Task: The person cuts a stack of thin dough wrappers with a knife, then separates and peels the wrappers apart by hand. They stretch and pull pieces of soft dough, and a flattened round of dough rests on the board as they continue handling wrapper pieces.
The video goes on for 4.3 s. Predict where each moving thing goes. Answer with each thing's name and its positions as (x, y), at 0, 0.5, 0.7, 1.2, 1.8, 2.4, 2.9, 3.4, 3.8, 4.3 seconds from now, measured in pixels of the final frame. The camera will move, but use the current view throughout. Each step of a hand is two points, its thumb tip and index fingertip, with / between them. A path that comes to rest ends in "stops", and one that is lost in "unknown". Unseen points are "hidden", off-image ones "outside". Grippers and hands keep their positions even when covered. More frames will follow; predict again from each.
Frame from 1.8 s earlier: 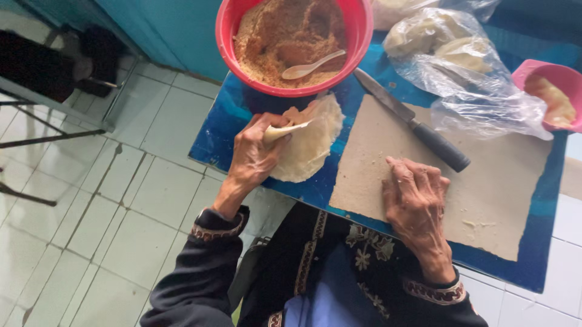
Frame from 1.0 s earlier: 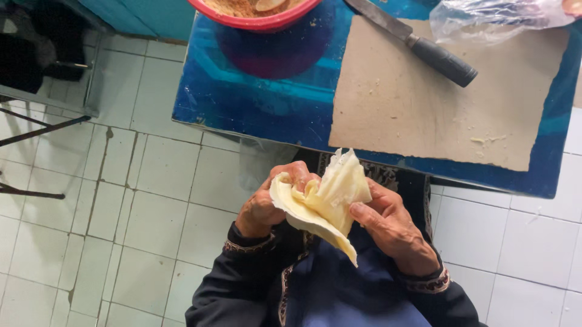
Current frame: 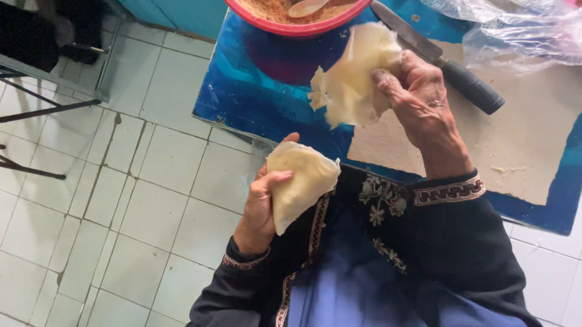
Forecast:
kitchen knife with dark handle: (438, 61) (438, 61) (438, 61) (438, 61) (438, 61) (456, 26) hidden hidden hidden hidden
stack of thin dough wrappers: (301, 180) (323, 182) (354, 188) (399, 227) (359, 177) (363, 176) (391, 176) (404, 180) (406, 183) (419, 188)
torn folded dough wrapper: (355, 76) (333, 86) stops
left hand: (289, 175)/(299, 135) (292, 159)/(315, 147) (326, 163)/(354, 146) (356, 210)/(391, 173) (337, 189)/(353, 179) (354, 214)/(362, 182) (391, 214)/(396, 184) (390, 198)/(394, 186) (396, 205)/(394, 195) (408, 205)/(410, 195)
right hand: (377, 74)/(372, 60) (379, 109)/(382, 75) (359, 224)/(380, 190) (416, 218)/(419, 202) (462, 107)/(488, 80) (503, 87)/(525, 60) (400, 216)/(420, 197) (399, 216)/(424, 194) (407, 213)/(423, 200) (429, 214)/(427, 204)

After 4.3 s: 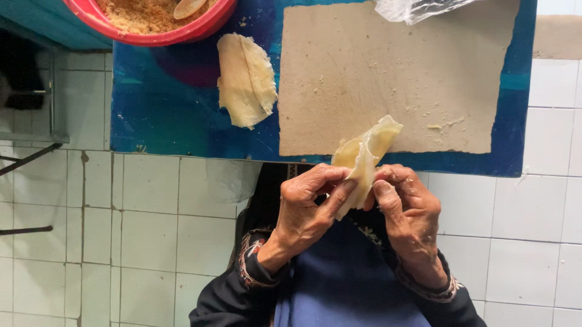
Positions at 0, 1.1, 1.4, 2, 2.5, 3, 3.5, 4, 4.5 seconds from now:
stack of thin dough wrappers: (362, 163) (357, 175) (359, 169) (347, 178) (348, 193) (333, 198) (318, 196) (261, 193) (237, 201)
round thin dough wrapper: hidden hidden hidden hidden hidden (366, 194) (373, 197) (410, 194) (418, 103)
left hand: (353, 184)/(353, 173) (347, 179)/(344, 173) (346, 181)/(347, 174) (336, 181)/(333, 171) (343, 183)/(342, 176) (323, 183)/(322, 179) (291, 174)/(296, 170) (225, 178)/(231, 169) (212, 187)/(218, 179)
right hand: (377, 187)/(374, 177) (379, 183)/(381, 174) (372, 184)/(373, 171) (378, 192)/(374, 173) (379, 189)/(381, 168) (375, 194)/(378, 178) (379, 196)/(381, 182) (433, 186)/(435, 168) (459, 66)/(442, 63)

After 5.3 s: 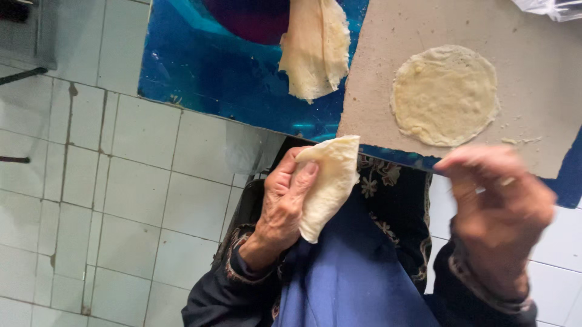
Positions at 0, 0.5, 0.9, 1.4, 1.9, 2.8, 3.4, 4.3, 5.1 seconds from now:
stack of thin dough wrappers: (327, 182) (367, 184) (382, 171) (371, 192) (376, 200) (366, 188) (368, 199) (364, 204) (351, 211)
left hand: (312, 166)/(323, 158) (351, 186)/(360, 174) (382, 215)/(380, 207) (367, 202)/(364, 194) (361, 199)/(370, 199) (367, 208)/(368, 203) (369, 218)/(363, 203) (359, 217)/(359, 197) (348, 211)/(346, 195)
right hand: (450, 165)/(458, 156) (375, 208)/(383, 192) (386, 212)/(389, 192) (375, 217)/(380, 205) (383, 215)/(388, 205) (375, 218)/(381, 205) (377, 215)/(379, 207) (376, 212)/(371, 205) (366, 207)/(366, 200)

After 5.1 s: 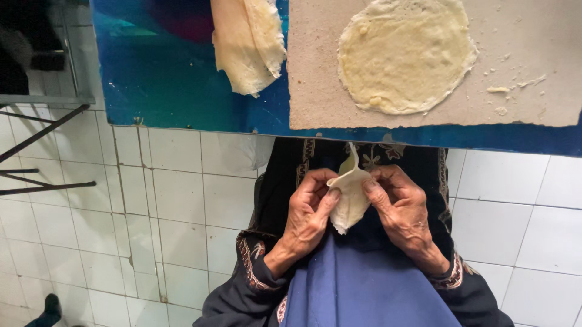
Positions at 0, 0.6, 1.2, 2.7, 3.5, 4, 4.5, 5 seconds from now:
stack of thin dough wrappers: (349, 193) (341, 186) (340, 187) (303, 192) (270, 177) (269, 188) (292, 193) (346, 172)
round thin dough wrapper: hidden hidden hidden (365, 190) (414, 67) (431, 43) (411, 52) (411, 52)
left hand: (343, 194)/(340, 177) (330, 191)/(329, 186) (330, 182)/(329, 178) (286, 169)/(287, 164) (259, 164)/(264, 161) (268, 170)/(274, 166) (300, 176)/(301, 174) (339, 168)/(349, 146)
right hand: (365, 186)/(366, 178) (360, 191)/(355, 175) (365, 189)/(361, 177) (378, 190)/(371, 175) (502, 28)/(476, 11) (463, 27)/outside (415, 83)/(412, 53) (342, 247)/(361, 181)

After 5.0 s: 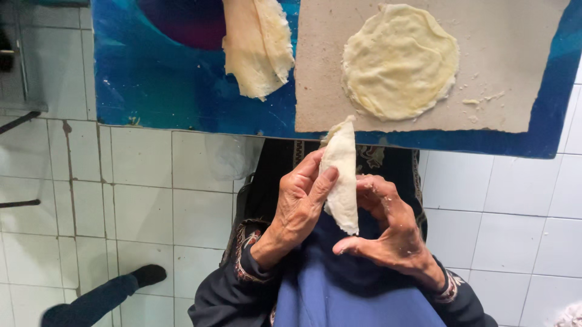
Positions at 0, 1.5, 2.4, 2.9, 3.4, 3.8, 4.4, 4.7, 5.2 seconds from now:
stack of thin dough wrappers: (341, 175) (357, 196) (339, 178) (333, 176) (331, 185) (331, 186) (330, 175) (332, 183) (327, 184)
left hand: (336, 172)/(343, 152) (315, 192)/(334, 199) (334, 198)/(350, 194) (337, 200)/(347, 192) (330, 193)/(338, 195) (331, 196)/(335, 195) (336, 200)/(333, 193) (332, 201)/(330, 195) (321, 198)/(323, 189)
right hand: (340, 247)/(356, 183) (387, 198)/(381, 191) (336, 214)/(352, 196) (348, 199)/(349, 196) (358, 195)/(358, 191) (358, 198)/(356, 196) (346, 200)/(345, 195) (360, 198)/(354, 194) (341, 204)/(339, 197)

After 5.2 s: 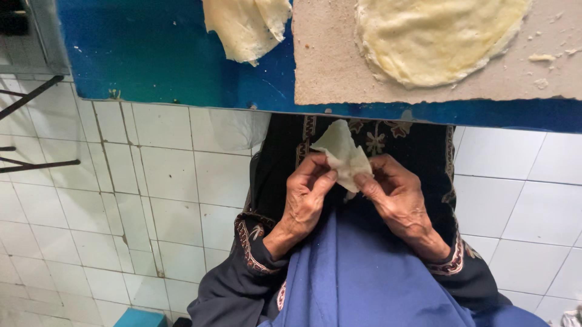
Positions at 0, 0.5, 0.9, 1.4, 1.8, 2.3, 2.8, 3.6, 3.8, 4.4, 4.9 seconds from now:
stack of thin dough wrappers: (343, 156) (352, 163) (355, 160) (338, 158) (346, 156) (344, 165) (345, 178) (350, 165) (349, 167) (350, 170) (355, 170)
left hand: (334, 172)/(337, 161) (349, 180)/(348, 166) (351, 185)/(350, 175) (342, 181)/(338, 168) (345, 180)/(340, 171) (339, 188)/(342, 175) (341, 204)/(342, 194) (350, 179)/(347, 170) (350, 181)/(346, 172) (342, 171)/(338, 164) (359, 189)/(347, 169)
right hand: (357, 178)/(356, 170) (367, 178)/(368, 165) (366, 177)/(364, 167) (357, 183)/(358, 161) (375, 172)/(370, 165) (369, 178)/(368, 161) (353, 177)/(350, 166) (364, 183)/(361, 166) (364, 176)/(362, 169) (370, 171)/(361, 165) (368, 178)/(369, 171)

